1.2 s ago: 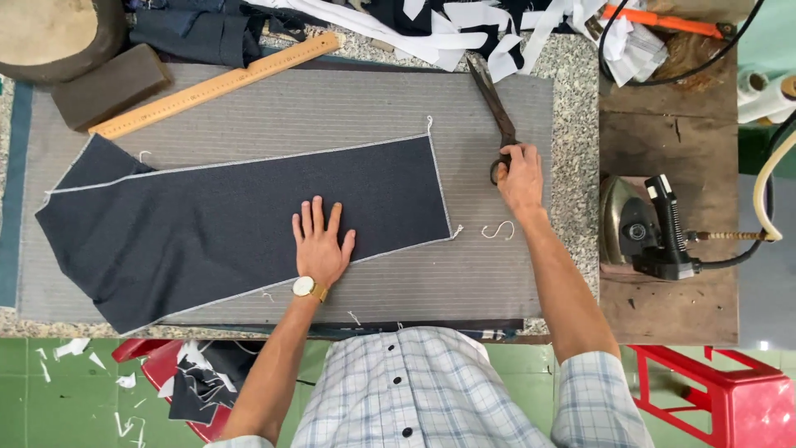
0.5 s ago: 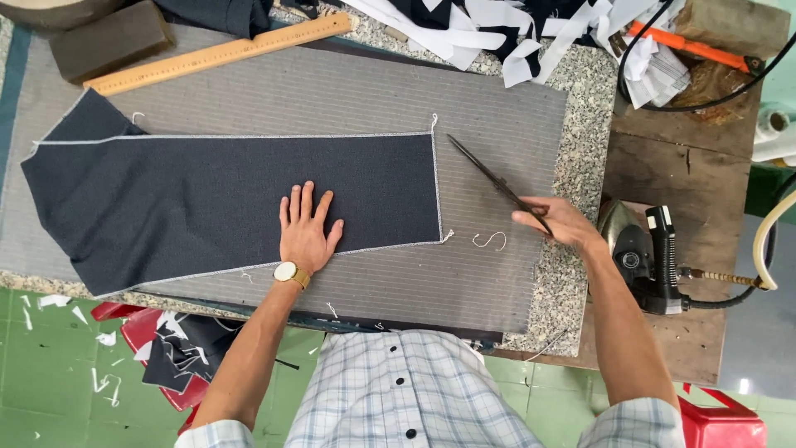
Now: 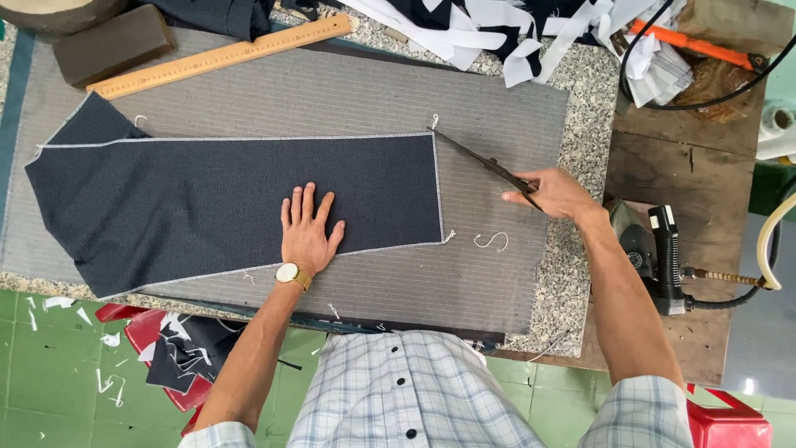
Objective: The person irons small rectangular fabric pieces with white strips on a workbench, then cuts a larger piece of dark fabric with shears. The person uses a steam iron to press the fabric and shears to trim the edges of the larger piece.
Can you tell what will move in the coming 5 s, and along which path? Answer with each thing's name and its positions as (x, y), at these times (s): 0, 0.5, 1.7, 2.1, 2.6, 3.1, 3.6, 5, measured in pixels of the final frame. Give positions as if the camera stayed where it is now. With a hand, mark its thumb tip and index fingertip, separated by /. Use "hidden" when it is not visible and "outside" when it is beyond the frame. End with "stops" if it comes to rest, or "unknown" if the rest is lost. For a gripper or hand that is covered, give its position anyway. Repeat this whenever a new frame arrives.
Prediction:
large dark tailor's shears: (495, 168) (505, 234) (491, 332) (574, 371) (597, 358) (513, 143) (509, 98) (509, 98)
dark navy trouser fabric panel: (226, 208) (226, 208) (226, 208) (226, 208) (226, 208) (226, 208) (226, 208) (340, 209)
left hand: (343, 222)/(331, 194) (342, 223)/(330, 194) (385, 236)/(377, 202) (543, 356)/(559, 349) (517, 167)/(511, 135) (434, 278)/(432, 272) (162, 291)/(148, 287) (139, 201)/(143, 198)
right hand: (507, 199)/(515, 182) (500, 266)/(505, 285) (466, 359)/(473, 354) (543, 398)/(555, 381) (570, 383)/(592, 375) (519, 180)/(528, 157) (483, 158)/(507, 171) (437, 305)/(460, 270)

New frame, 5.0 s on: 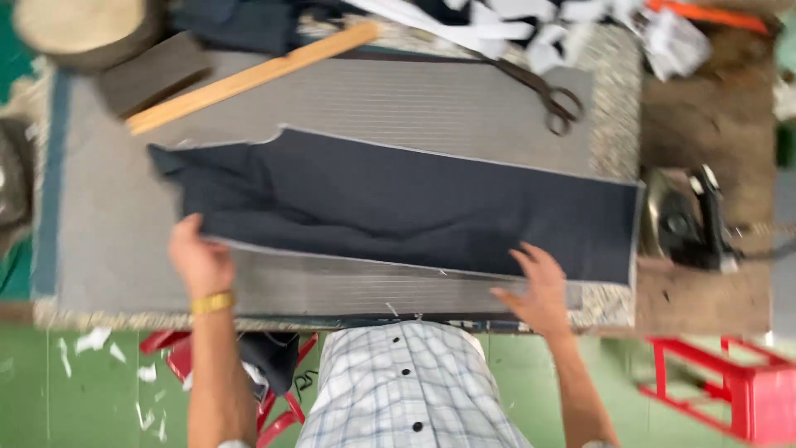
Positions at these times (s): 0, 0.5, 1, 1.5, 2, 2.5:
dark navy trouser fabric panel: (392, 205) (361, 147) (321, 150) (323, 213) (313, 209) (313, 209)
left hand: (194, 221)/(198, 218) (91, 91)/(88, 112) (32, 207)/(29, 203) (117, 270)/(108, 278) (329, 212)/(308, 186) (346, 224)/(326, 198)
right hand: (494, 288)/(513, 252) (586, 205)/(577, 180) (601, 210)/(585, 183) (568, 261)/(551, 232) (443, 234)/(453, 207) (669, 201)/(715, 173)

